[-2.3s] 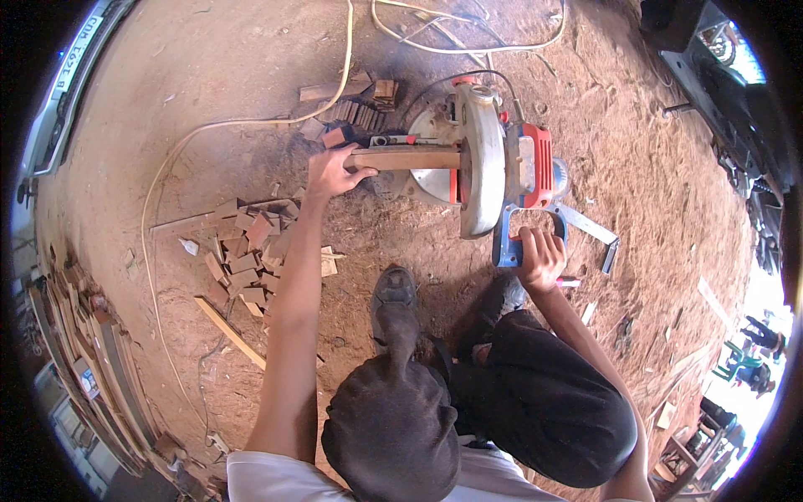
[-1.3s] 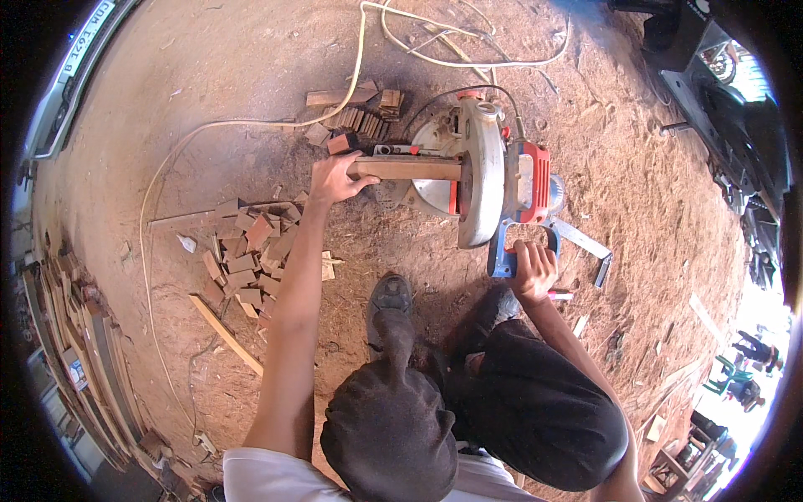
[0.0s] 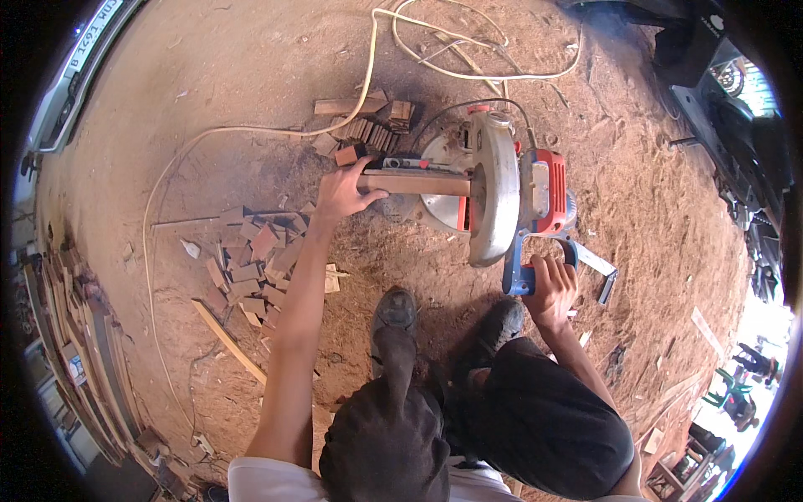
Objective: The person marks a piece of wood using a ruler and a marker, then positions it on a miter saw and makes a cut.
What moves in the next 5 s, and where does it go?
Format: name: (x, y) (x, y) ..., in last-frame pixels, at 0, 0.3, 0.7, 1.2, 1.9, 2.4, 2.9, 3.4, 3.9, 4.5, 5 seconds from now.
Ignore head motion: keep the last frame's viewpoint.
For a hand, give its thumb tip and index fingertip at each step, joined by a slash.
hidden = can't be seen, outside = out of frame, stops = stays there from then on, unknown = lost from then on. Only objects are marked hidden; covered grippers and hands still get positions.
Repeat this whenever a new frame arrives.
left hand: (387, 197)/(368, 158) (388, 196)/(371, 150) (370, 194)/(361, 149) (378, 197)/(365, 152) (391, 195)/(377, 154) stops
right hand: (527, 277)/(533, 260) (535, 274)/(544, 258) (541, 267)/(548, 250) (538, 267)/(546, 253) (537, 265)/(544, 256) (533, 270)/(542, 258) (528, 273)/(538, 258) (529, 272)/(536, 260) (515, 272)/(534, 261) (523, 276)/(533, 258) (519, 278)/(533, 259)

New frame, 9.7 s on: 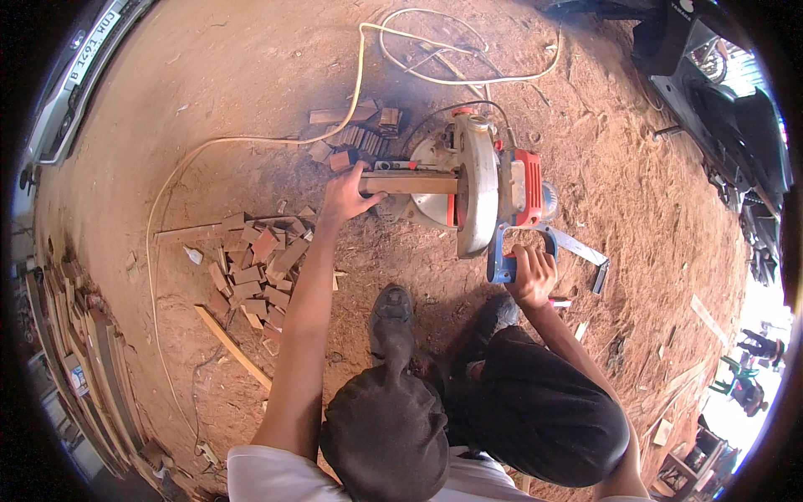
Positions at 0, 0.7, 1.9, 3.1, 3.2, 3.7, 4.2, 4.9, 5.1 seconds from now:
left hand: (384, 195)/(366, 167) (385, 195)/(367, 168) (387, 194)/(369, 166) (379, 192)/(347, 172) (383, 193)/(351, 174) (392, 192)/(360, 177) (396, 194)/(364, 184) (413, 195)/(395, 188) (416, 196)/(397, 189)

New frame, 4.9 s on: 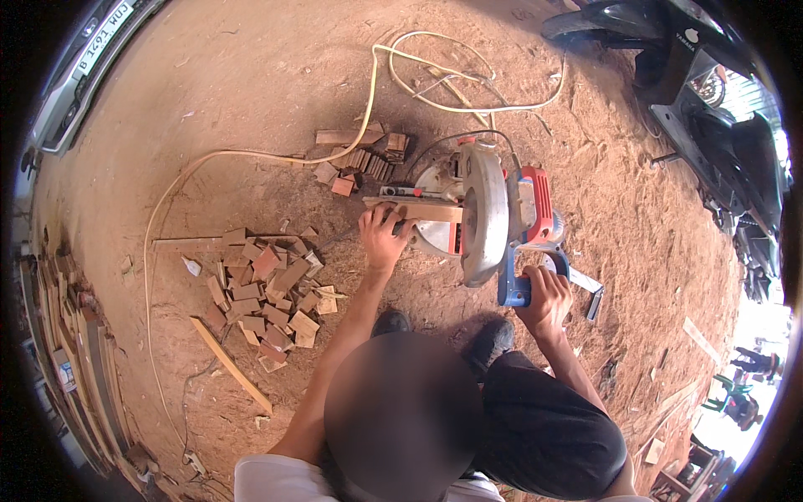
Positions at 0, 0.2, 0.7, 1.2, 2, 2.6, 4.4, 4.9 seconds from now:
wooden plank: (413, 211) (414, 211) (413, 210) (413, 211) (412, 210) (412, 209) (387, 199) (391, 198)
left hand: (416, 220)/(399, 213) (420, 222)/(402, 214) (420, 221)/(402, 216) (420, 220)/(402, 218) (420, 220)/(401, 215) (418, 220)/(398, 216) (400, 212)/(386, 203) (401, 212)/(389, 204)
right hand: (518, 287)/(527, 272) (518, 289)/(526, 274) (514, 291)/(524, 276) (514, 290)/(522, 276) (515, 287)/(520, 279) (512, 287)/(518, 279) (497, 282)/(503, 275) (498, 281)/(502, 274)

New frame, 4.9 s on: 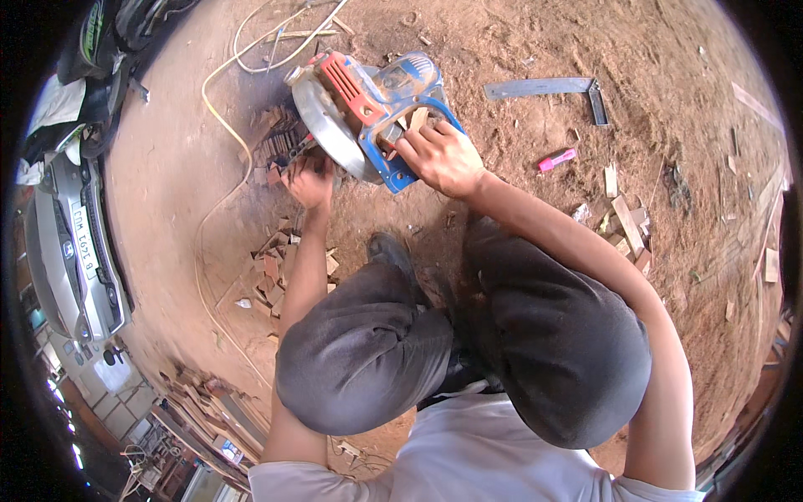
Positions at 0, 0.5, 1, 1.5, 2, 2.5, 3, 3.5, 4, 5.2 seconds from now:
wooden plank: (311, 153) (321, 142) (330, 141) (332, 140) (334, 139) (333, 139) stops
miter saw with blue handle: (356, 113) (357, 109) (364, 105) (370, 99) stops
left hand: (328, 156)/(315, 158) (335, 147)/(322, 152) (337, 147)/(326, 147) (343, 148)/(331, 144) (342, 147)/(332, 145) (342, 147)/(332, 145) (341, 146)/(333, 148) (342, 147)/(329, 148) (340, 146)/(323, 148) (339, 148)/(317, 147)
right hand: (412, 156)/(408, 148) (421, 151)/(416, 144) (421, 151)/(419, 140) (428, 150)/(422, 132) (428, 151)/(425, 128) (421, 147)/(420, 133) (424, 150)/(423, 134) (425, 145)/(421, 131) stops

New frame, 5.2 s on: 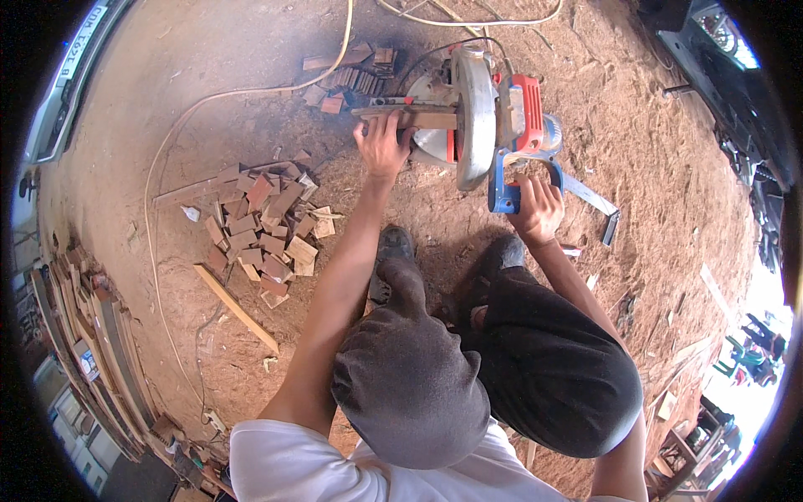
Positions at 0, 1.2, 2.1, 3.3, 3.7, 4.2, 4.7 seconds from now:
left hand: (411, 127)/(397, 111) (410, 129)/(402, 114) (410, 128)/(404, 115) (411, 129)/(400, 119) (411, 130)/(398, 118) (397, 131)/(378, 118) (399, 133)/(370, 126)
right hand: (513, 189)/(519, 177) (510, 195)/(517, 177) (512, 190)/(518, 179) (509, 197)/(516, 180) (511, 192)/(515, 178) (515, 190)/(526, 174) (523, 188)/(536, 167)

